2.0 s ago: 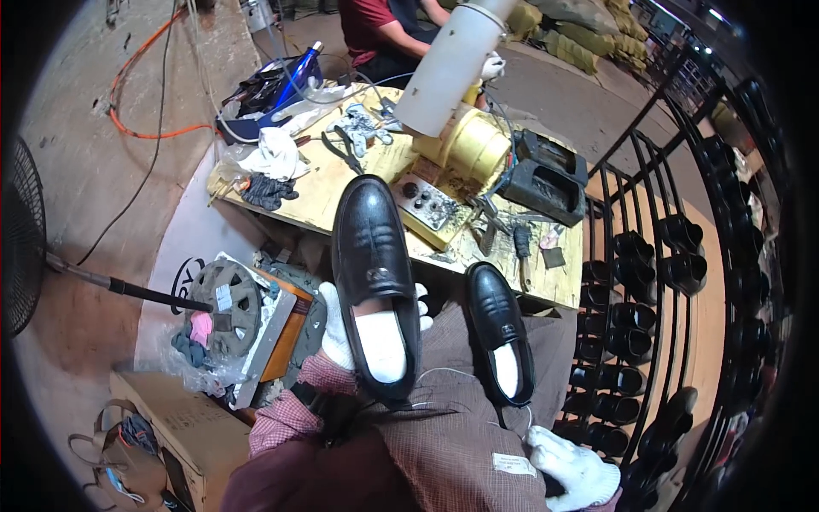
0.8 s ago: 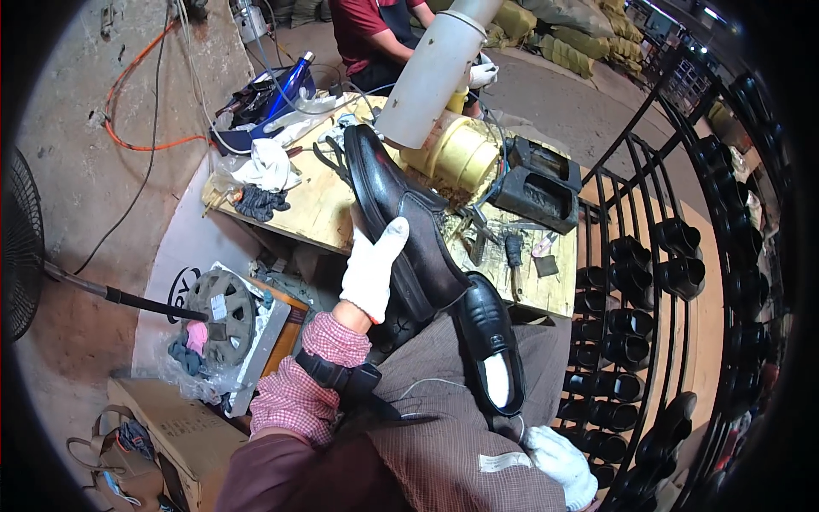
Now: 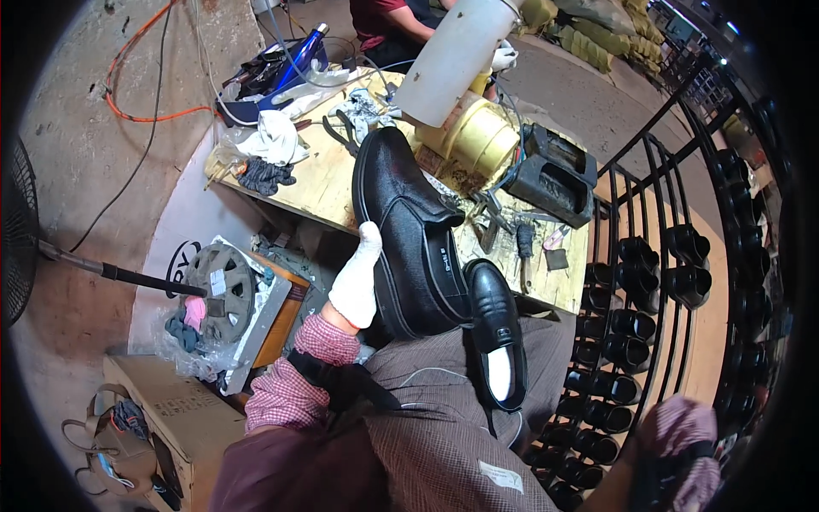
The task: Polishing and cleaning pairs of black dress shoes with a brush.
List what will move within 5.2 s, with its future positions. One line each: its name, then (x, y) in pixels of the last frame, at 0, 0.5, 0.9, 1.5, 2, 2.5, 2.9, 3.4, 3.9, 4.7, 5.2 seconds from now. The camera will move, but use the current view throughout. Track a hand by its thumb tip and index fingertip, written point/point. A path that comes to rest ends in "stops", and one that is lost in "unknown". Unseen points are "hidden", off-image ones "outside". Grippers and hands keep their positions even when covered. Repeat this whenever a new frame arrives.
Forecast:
black leather loafer: (409, 237) (422, 224) (386, 256) (435, 323) (443, 326) (440, 337) (382, 294) (385, 232) (364, 147) (431, 323) (438, 332)
small polishing brush: (525, 248) (525, 248) (524, 243) (524, 275) (530, 273) (514, 276) (522, 254) (528, 259) (528, 259) (522, 273) (496, 310)
left hand: (365, 225)/(404, 223) (373, 206)/(422, 207) (348, 245)/(418, 249) (449, 316)/(466, 335) (417, 302)/(460, 337) (396, 305)/(441, 328) (334, 272)/(410, 299) (327, 228)/(380, 222) (319, 124)/(354, 126) (381, 292)/(430, 311) (391, 323)/(430, 321)
right hand: (541, 464)/(551, 449) (644, 238)/(662, 188) (516, 277)/(538, 245) (513, 320)/(530, 285) (514, 323)/(534, 283) (524, 308)/(542, 269) (528, 272)/(540, 251) (497, 369)/(527, 324) (504, 365)/(530, 327) (527, 303)/(541, 276) (506, 325)/(522, 303)

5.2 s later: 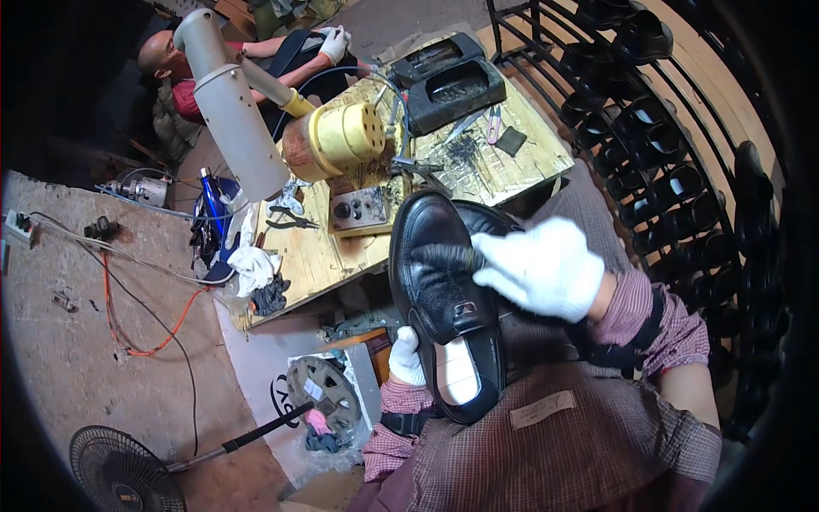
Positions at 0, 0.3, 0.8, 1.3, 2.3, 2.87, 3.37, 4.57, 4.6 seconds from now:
black leather loafer: (447, 305) (422, 297) (441, 293) (488, 259) stops
black leather loafer: (489, 225) (489, 225) (527, 263) (559, 230) (319, 232) (333, 276) (312, 243) (429, 301) (422, 305)
small polishing brush: (454, 257) (490, 152) stops
left hand: (405, 329)/(446, 296) (374, 326)/(452, 281) (386, 297)/(469, 272) (453, 270)/(456, 248) (299, 254)/(347, 202) (335, 274)/(355, 246) (287, 261)/(324, 213) (454, 319)/(478, 304) (445, 315)/(472, 302)
right hand: (490, 253)/(489, 221) (515, 165)/(513, 143) (562, 260)/(547, 230) (609, 257)/(585, 224) (547, 274)/(541, 233) (518, 302)/(533, 230) (516, 299)/(530, 231) (503, 207)/(498, 169) (508, 221)/(500, 183)

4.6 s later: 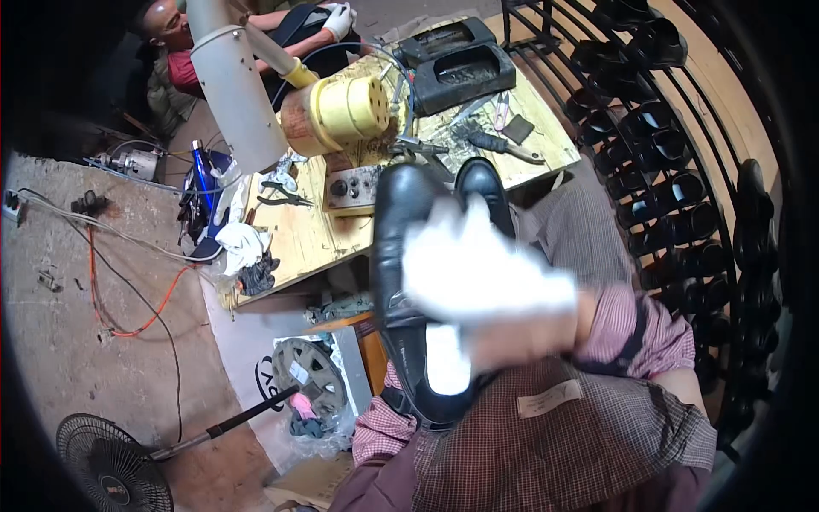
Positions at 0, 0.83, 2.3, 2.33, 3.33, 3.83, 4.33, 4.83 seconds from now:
black leather loafer: (484, 198) (496, 257) (704, 105) (704, 104) (692, 109) stops
black leather loafer: (420, 292) (420, 282) (733, 144) (734, 143) (717, 151) stops
black leather loafer: (624, 10) (624, 10) (624, 10) (624, 10) (606, 52) (398, 263) (321, 210) (328, 257)
black leather loafer: (657, 45) (657, 45) (657, 45) (657, 45) (650, 53) (499, 262) (472, 276) (471, 274)
left hand: (443, 303)/(471, 290) (365, 295)/(462, 284) (412, 269)/(452, 254) (413, 268)/(454, 254) (443, 242)/(478, 224) (338, 293)/(390, 236) (274, 238)/(319, 189) (286, 279)/(321, 226)
right hand: (520, 209)/(513, 169) (535, 337)/(533, 298) (694, 116)/(703, 115) (695, 115)/(704, 112) (623, 70)/(616, 63) (535, 330)/(532, 294) (558, 290)/(560, 258) (551, 282)/(548, 238)

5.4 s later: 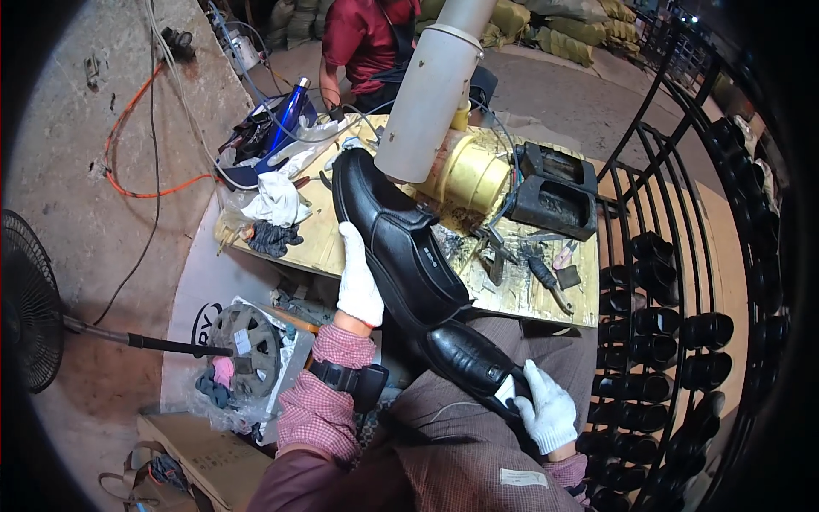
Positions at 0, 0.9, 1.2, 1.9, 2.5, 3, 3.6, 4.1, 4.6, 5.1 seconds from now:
black leather loafer: (397, 243) (392, 258) (382, 234) (349, 242) (414, 349) (408, 339) (465, 352) (480, 357) stops
black leather loafer: (484, 371) (484, 371) (484, 371) (484, 371) (484, 371) (484, 371) (561, 366) (527, 348) (389, 276) (396, 235)
left hand: (339, 223)/(387, 215) (329, 252)/(390, 231) (324, 221)/(377, 200) (293, 226)/(332, 204) (378, 338)/(423, 332) (360, 336)/(415, 331) (433, 327)/(485, 337) (452, 349)/(451, 315) (347, 275)/(407, 265) (355, 229)/(406, 224)
right hand: (518, 402)/(531, 364) (517, 401)/(531, 363) (518, 401)/(532, 362) (535, 374)/(553, 333) (446, 438)/(448, 410) (492, 369)/(516, 325) (573, 399)/(573, 386) (547, 389)/(542, 362) (522, 379)/(541, 337) (521, 398)/(539, 365)

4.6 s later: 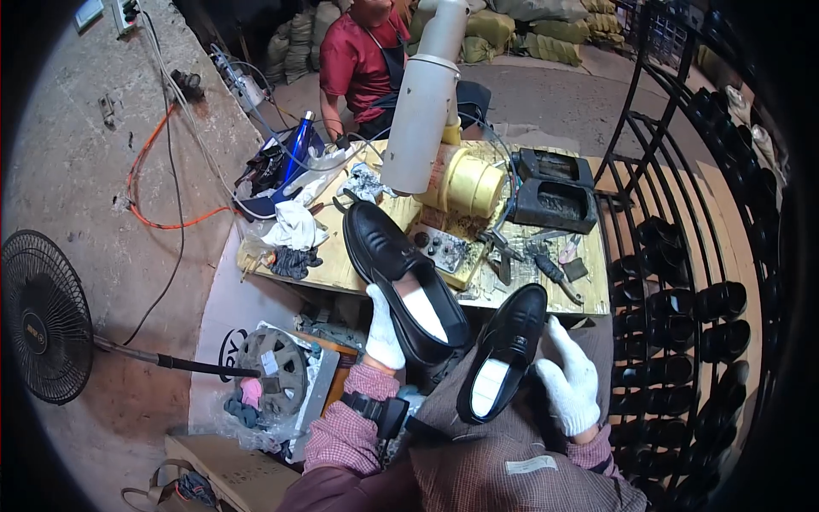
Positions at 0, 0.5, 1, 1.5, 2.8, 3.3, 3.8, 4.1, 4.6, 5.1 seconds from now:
small polishing brush: (554, 274) (554, 274) (554, 274) (554, 274) (510, 339) (525, 342) (595, 214) (578, 252) (539, 323) (513, 351)
black leather loafer: (403, 282) (406, 245) (393, 279) (377, 266) (480, 362) (483, 362) (493, 343) (502, 335) (495, 339) (492, 348)
left hand: (366, 286)/(420, 273) (369, 244)/(416, 236) (370, 283)/(421, 270) (364, 266)/(407, 254) (465, 359)/(498, 391) (471, 361)/(503, 386) (479, 356)/(513, 380) (483, 350)/(518, 371) (472, 349)/(515, 370) (464, 352)/(497, 377)
right hand: (538, 366)/(551, 325) (539, 388)/(553, 353) (539, 389)/(554, 353) (539, 381)/(551, 343) (532, 372)/(544, 335) (536, 381)/(547, 348) (603, 246)/(608, 224) (579, 216)/(580, 214) (570, 343)/(557, 328) (552, 364)/(544, 347)

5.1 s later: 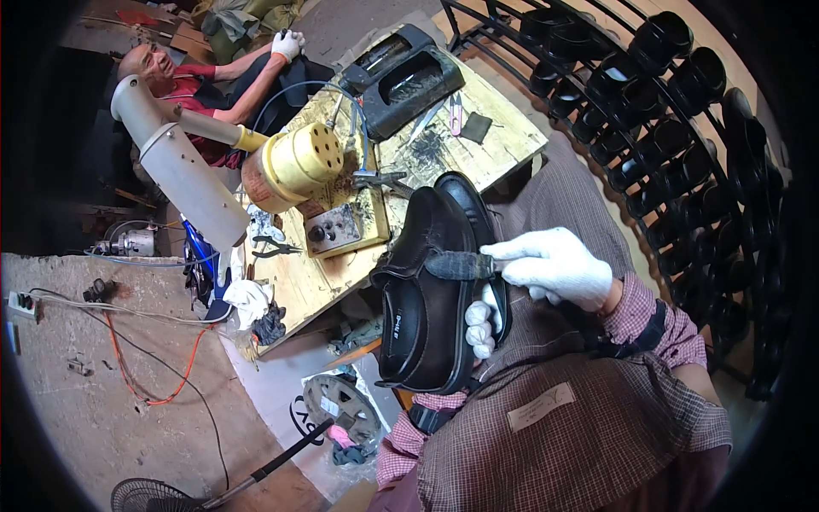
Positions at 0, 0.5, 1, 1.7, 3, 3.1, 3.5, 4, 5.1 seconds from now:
small polishing brush: (466, 266) (462, 250) (481, 218) (483, 230) (492, 225) (489, 227) (486, 222) stops
black leather loafer: (427, 292) (423, 290) (430, 291) (435, 285) (449, 275) (450, 277) (455, 273) (452, 274) (448, 283)
left hand: (419, 304)/(467, 304) (421, 302)/(466, 293) (427, 304)/(480, 275) (427, 294)/(481, 286) (445, 276)/(496, 254) (448, 279)/(494, 255) (453, 274)/(497, 255) (451, 276)/(495, 257) (453, 266)/(491, 271)
right hand: (512, 253)/(495, 237) (507, 244)/(492, 228) (511, 243)/(503, 227) (518, 244)/(506, 218) (517, 254)/(497, 205) (526, 266)/(504, 214) (520, 251)/(496, 203) (522, 270)/(501, 228) (533, 242)/(501, 208)

